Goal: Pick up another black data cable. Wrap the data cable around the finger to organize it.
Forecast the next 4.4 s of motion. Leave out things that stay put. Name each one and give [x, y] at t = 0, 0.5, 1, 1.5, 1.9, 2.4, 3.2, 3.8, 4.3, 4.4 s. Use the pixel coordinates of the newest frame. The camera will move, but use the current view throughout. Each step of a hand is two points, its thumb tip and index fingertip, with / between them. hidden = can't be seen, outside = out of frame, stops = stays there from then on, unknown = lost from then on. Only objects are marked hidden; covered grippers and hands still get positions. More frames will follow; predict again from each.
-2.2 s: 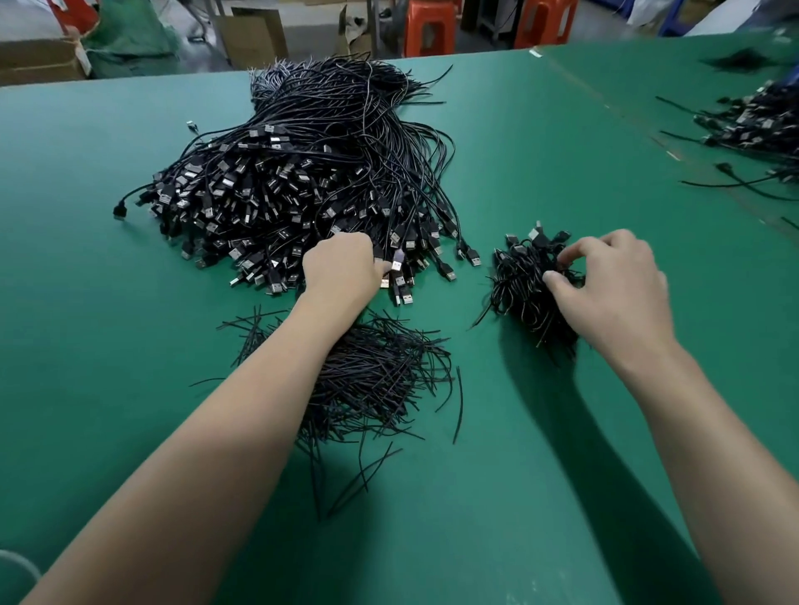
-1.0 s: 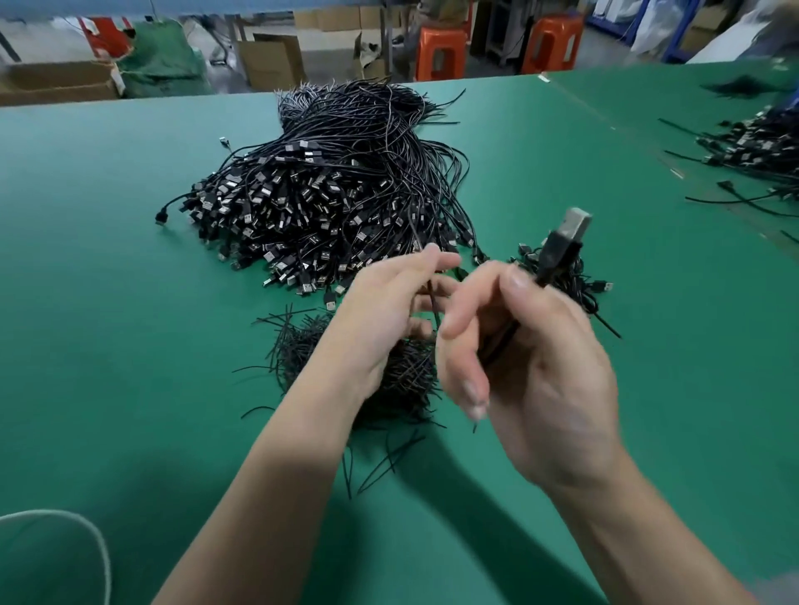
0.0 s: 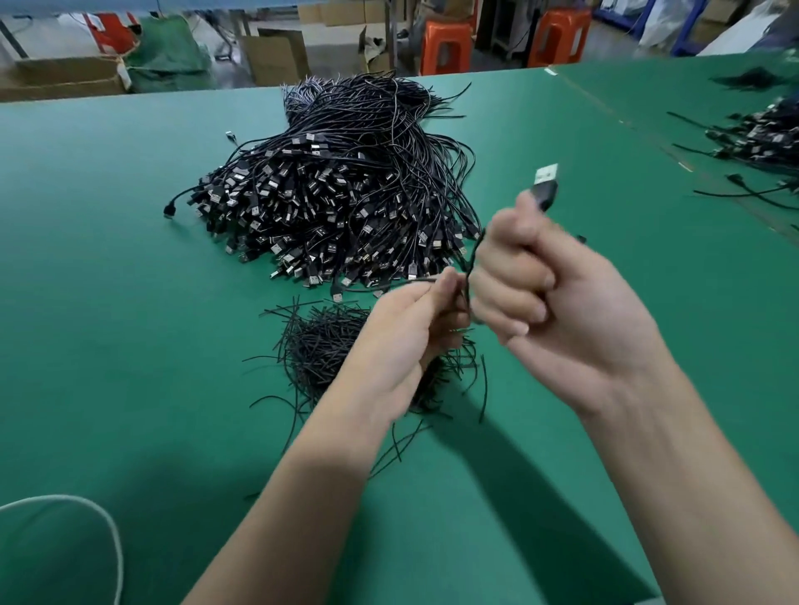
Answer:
black USB cable: [481, 256] [456, 342] [521, 279] [500, 276] [505, 330] [520, 315] [473, 335] [464, 380] [460, 386] [459, 387]
left hand: [452, 277]/[472, 301] [435, 245]/[466, 254] [440, 389]/[496, 351] [449, 273]/[481, 259] [469, 297]/[492, 324] [474, 367]/[500, 387] [460, 365]/[458, 393] [438, 325]/[450, 372] [437, 339]/[448, 348] [437, 336]/[449, 348]
right hand: [506, 201]/[511, 241] [450, 288]/[422, 298] [549, 201]/[539, 191] [532, 205]/[527, 265] [488, 254]/[490, 326] [551, 220]/[544, 247] [474, 291]/[427, 306] [433, 340]/[432, 392] [432, 353]/[416, 390] [435, 351]/[431, 377]

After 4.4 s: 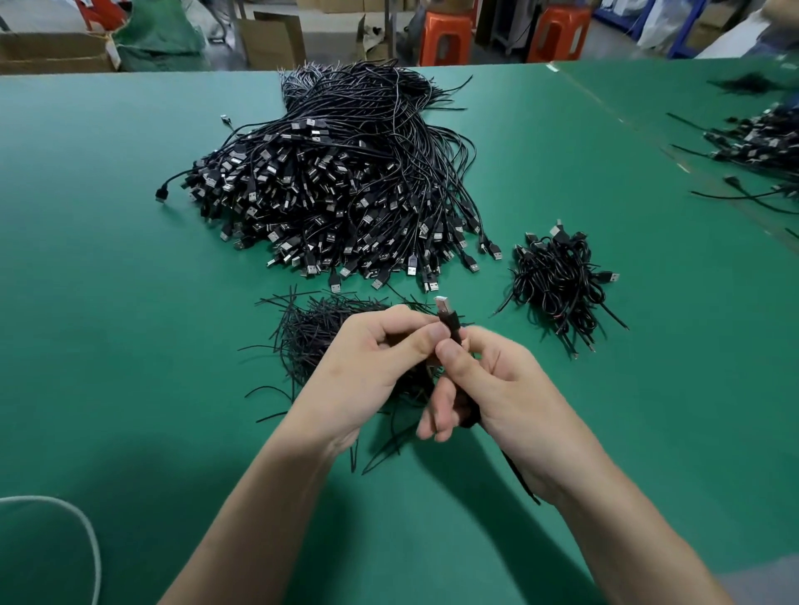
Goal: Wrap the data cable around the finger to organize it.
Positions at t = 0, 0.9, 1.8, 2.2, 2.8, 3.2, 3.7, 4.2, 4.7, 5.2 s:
black USB cable: [463, 380] [453, 348] [429, 334] [428, 337] [423, 328] [427, 341] [446, 362] [454, 344] [466, 329] [457, 330]
left hand: [442, 328]/[453, 341] [450, 307]/[472, 325] [420, 293]/[440, 320] [419, 295]/[445, 314] [452, 318]/[455, 305] [439, 314]/[467, 328] [438, 325]/[458, 325] [444, 323]/[462, 316] [370, 364]/[366, 356] [353, 333]/[353, 337]
right hand: [440, 343]/[435, 369] [456, 352]/[432, 331] [435, 332]/[422, 372] [407, 355]/[392, 365] [432, 355]/[415, 350] [423, 356]/[396, 353] [435, 355]/[438, 391] [453, 346]/[453, 382] [466, 339]/[470, 382] [456, 343]/[458, 386]

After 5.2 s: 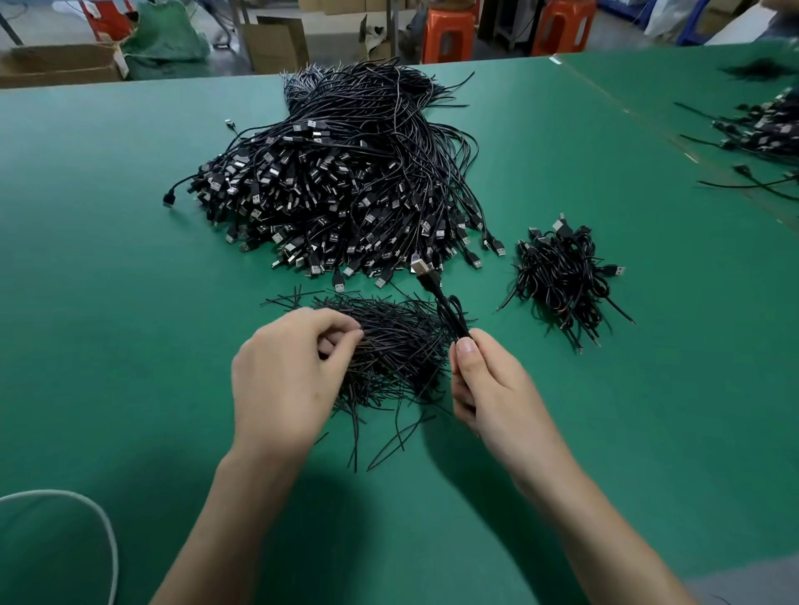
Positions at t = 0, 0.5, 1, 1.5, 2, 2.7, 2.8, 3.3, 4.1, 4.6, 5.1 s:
black USB cable: [458, 327] [444, 332] [435, 335] [431, 347] [441, 346] [457, 326] [462, 310] [488, 316] [459, 285] [442, 279] [433, 275]
black twist tie: [360, 329] [439, 335] [427, 341] [438, 349] [439, 343] [455, 314] [461, 307] [464, 294] [457, 281] [440, 283] [439, 283]
left hand: [356, 332]/[356, 335] [426, 346]/[445, 344] [429, 343]/[435, 353] [436, 351]/[446, 354] [433, 333]/[447, 341] [462, 319]/[468, 333] [456, 312]/[456, 321] [453, 299]/[457, 290] [427, 269]/[451, 298] [437, 308]/[406, 260] [437, 301]/[434, 269]
right hand: [458, 340]/[461, 382] [444, 341]/[449, 376] [439, 334]/[436, 375] [427, 350]/[430, 397] [436, 348]/[430, 388] [458, 297]/[468, 314] [467, 285]/[475, 305] [466, 278]/[478, 297] [460, 269]/[469, 288] [448, 263]/[459, 281] [440, 263]/[443, 279]

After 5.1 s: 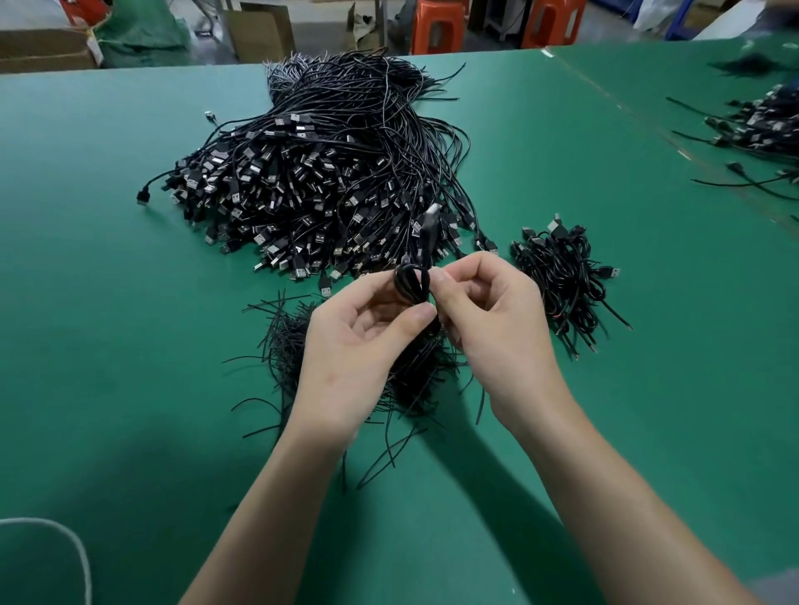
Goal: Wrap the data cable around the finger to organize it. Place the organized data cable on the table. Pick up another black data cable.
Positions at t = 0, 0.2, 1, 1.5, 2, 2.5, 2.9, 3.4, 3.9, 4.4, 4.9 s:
black USB cable: [422, 299] [412, 296] [418, 327] [443, 327] [447, 293] [595, 210] [586, 260] stops
black USB cable: hidden hidden hidden hidden hidden hidden hidden [372, 237] [354, 263] [421, 235] [458, 232]
black twist tie: [429, 292] [417, 291] [422, 307] [439, 303] [446, 291] hidden hidden hidden hidden hidden hidden
left hand: [427, 311]/[424, 277] [412, 307]/[416, 272] [413, 323]/[433, 300] [402, 292]/[432, 291] [444, 303]/[439, 271] [373, 233]/[371, 235] [379, 242]/[373, 238] [363, 240]/[368, 245] [344, 271]/[352, 271] [412, 302]/[413, 295] [411, 261]/[426, 192]
right hand: [430, 270]/[433, 289] [425, 281]/[428, 291] [426, 296]/[438, 319] [429, 295]/[443, 318] [457, 282]/[445, 278] [571, 213]/[595, 225] [560, 235]/[588, 232] [487, 239]/[490, 242] [419, 268]/[412, 285] [435, 229]/[388, 255] [453, 224]/[488, 276]

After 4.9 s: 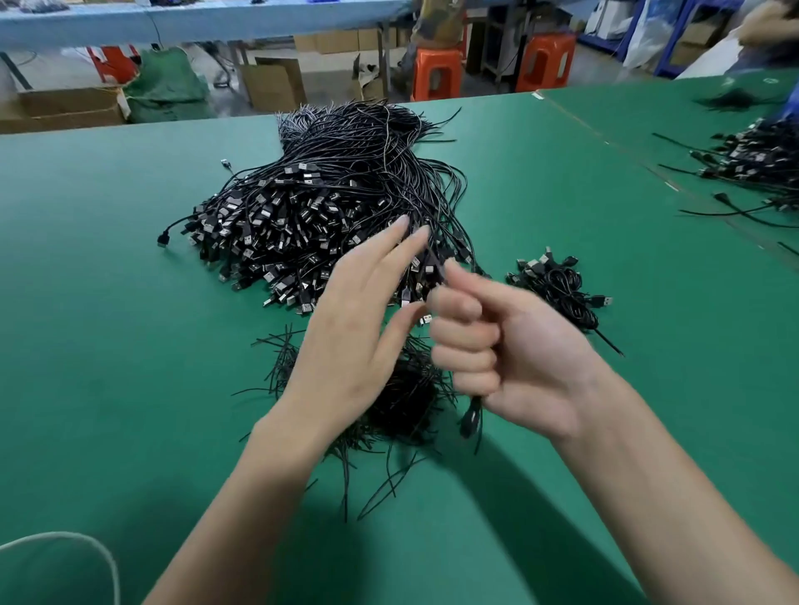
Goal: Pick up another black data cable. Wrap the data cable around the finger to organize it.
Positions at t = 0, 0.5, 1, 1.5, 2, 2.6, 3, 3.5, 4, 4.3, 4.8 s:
black USB cable: [443, 274] [532, 266] [489, 314] [476, 332] [518, 275] [458, 375] [445, 385] [428, 368] [434, 353] [479, 316] [425, 339]
left hand: [406, 298]/[418, 237] [484, 322]/[479, 324] [450, 309]/[472, 322] [447, 278]/[445, 284] [463, 337]/[474, 339] [449, 348]/[463, 330] [424, 338]/[418, 355] [392, 317]/[411, 347] [425, 341]/[449, 346] [394, 333]/[410, 337] [439, 325]/[443, 321]
right hand: [440, 267]/[471, 313] [524, 218]/[483, 231] [479, 282]/[455, 308] [466, 294]/[440, 366] [497, 253]/[467, 272] [442, 378]/[412, 411] [429, 359]/[424, 374] [411, 413]/[428, 296] [412, 347]/[399, 341] [461, 299]/[453, 340] [415, 341]/[412, 358]

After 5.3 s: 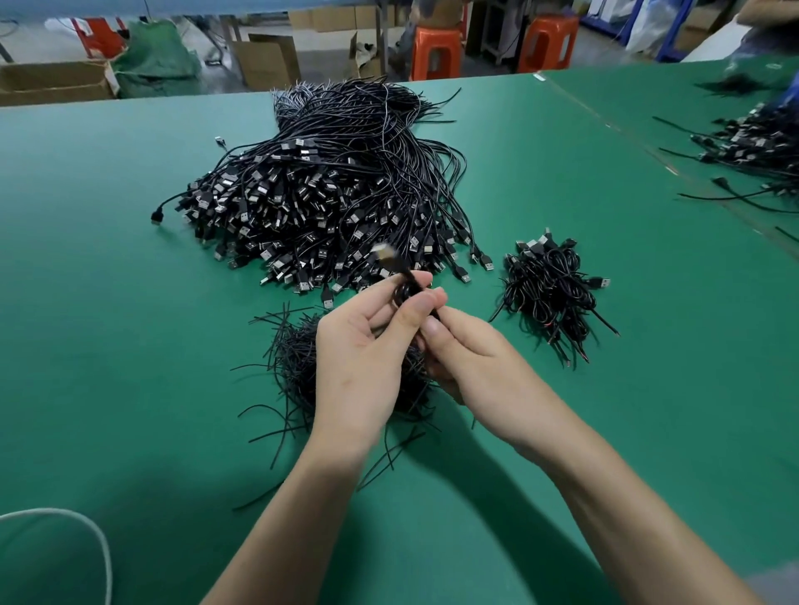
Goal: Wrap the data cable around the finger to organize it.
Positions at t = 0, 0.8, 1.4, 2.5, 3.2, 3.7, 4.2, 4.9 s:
black USB cable: [424, 312] [423, 317] [448, 312] [447, 301] [468, 305] [434, 333] [434, 325] [425, 336]
black twist tie: hidden hidden hidden [423, 318] [442, 352] [433, 327] [418, 338] [432, 339]
left hand: [432, 296]/[433, 278] [431, 296]/[451, 301] [396, 346]/[388, 344] [419, 326]/[424, 326] [435, 356]/[437, 351] [410, 341]/[423, 333] [411, 350]/[430, 329] [428, 338]/[414, 381]
right hand: [422, 318]/[430, 352] [430, 323]/[437, 363] [448, 317]/[462, 354] [441, 307]/[433, 339] [462, 309]/[460, 348] [433, 338]/[427, 360] [430, 331]/[435, 369] [419, 341]/[420, 389]

